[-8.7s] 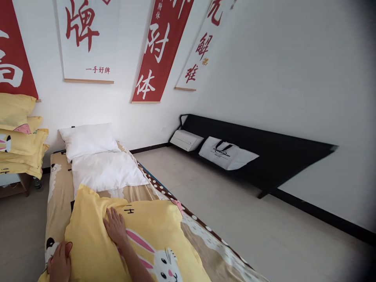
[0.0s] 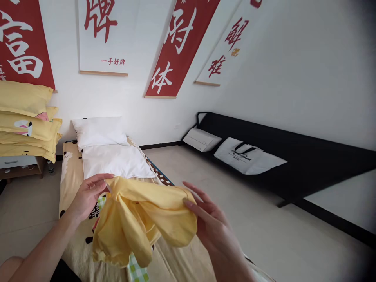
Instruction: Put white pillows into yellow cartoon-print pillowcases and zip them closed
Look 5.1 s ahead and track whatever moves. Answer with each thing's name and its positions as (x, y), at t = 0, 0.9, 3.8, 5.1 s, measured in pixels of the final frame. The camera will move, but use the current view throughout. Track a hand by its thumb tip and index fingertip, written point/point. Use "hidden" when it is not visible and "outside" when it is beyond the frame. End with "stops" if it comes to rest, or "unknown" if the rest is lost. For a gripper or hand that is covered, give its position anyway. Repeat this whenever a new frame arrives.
yellow rabbit-print pillowcase: (141, 215) (121, 213) (115, 225) (110, 221)
left hand: (107, 184)/(112, 179) (134, 202)/(145, 182) (100, 180)/(96, 188) (77, 169)/(65, 179)
right hand: (183, 198)/(180, 184) (138, 205)/(136, 191) (165, 248)/(161, 225) (150, 237)/(156, 239)

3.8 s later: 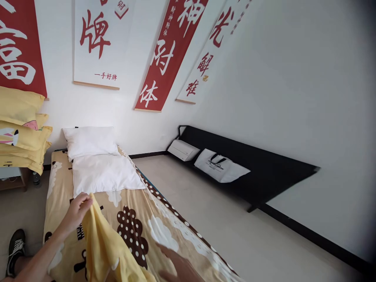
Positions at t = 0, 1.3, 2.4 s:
yellow rabbit-print pillowcase: (109, 252) (103, 248) (78, 236)
left hand: (92, 198)/(88, 207) (69, 189)/(55, 202) (49, 169)/(34, 183)
right hand: (159, 272)/(154, 245) (145, 261)/(151, 263) (126, 218)/(129, 223)

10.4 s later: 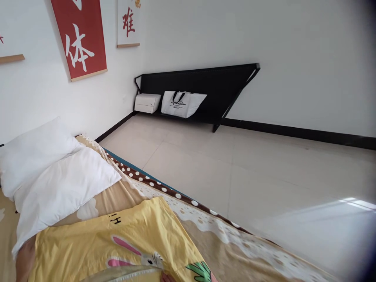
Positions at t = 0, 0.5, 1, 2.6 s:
yellow rabbit-print pillowcase: hidden (113, 250) (95, 242) (104, 281)

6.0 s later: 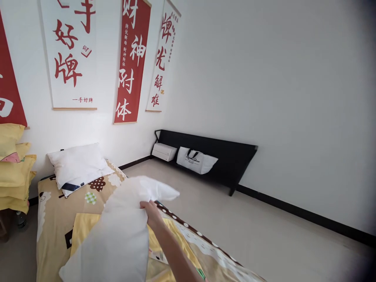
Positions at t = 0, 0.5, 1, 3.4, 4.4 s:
yellow rabbit-print pillowcase: (156, 251) (156, 251) (156, 251) (108, 256) hidden
white pillow: hidden (172, 217) (156, 246) (189, 259) hidden

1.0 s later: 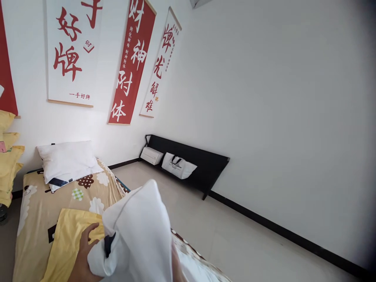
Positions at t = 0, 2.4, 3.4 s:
yellow rabbit-print pillowcase: (72, 243) (91, 240) hidden
white pillow: (136, 239) (163, 250) hidden
left hand: (107, 266)/(106, 250) (104, 273)/(108, 263) unknown
right hand: (157, 233)/(159, 212) (134, 234)/(128, 222) unknown

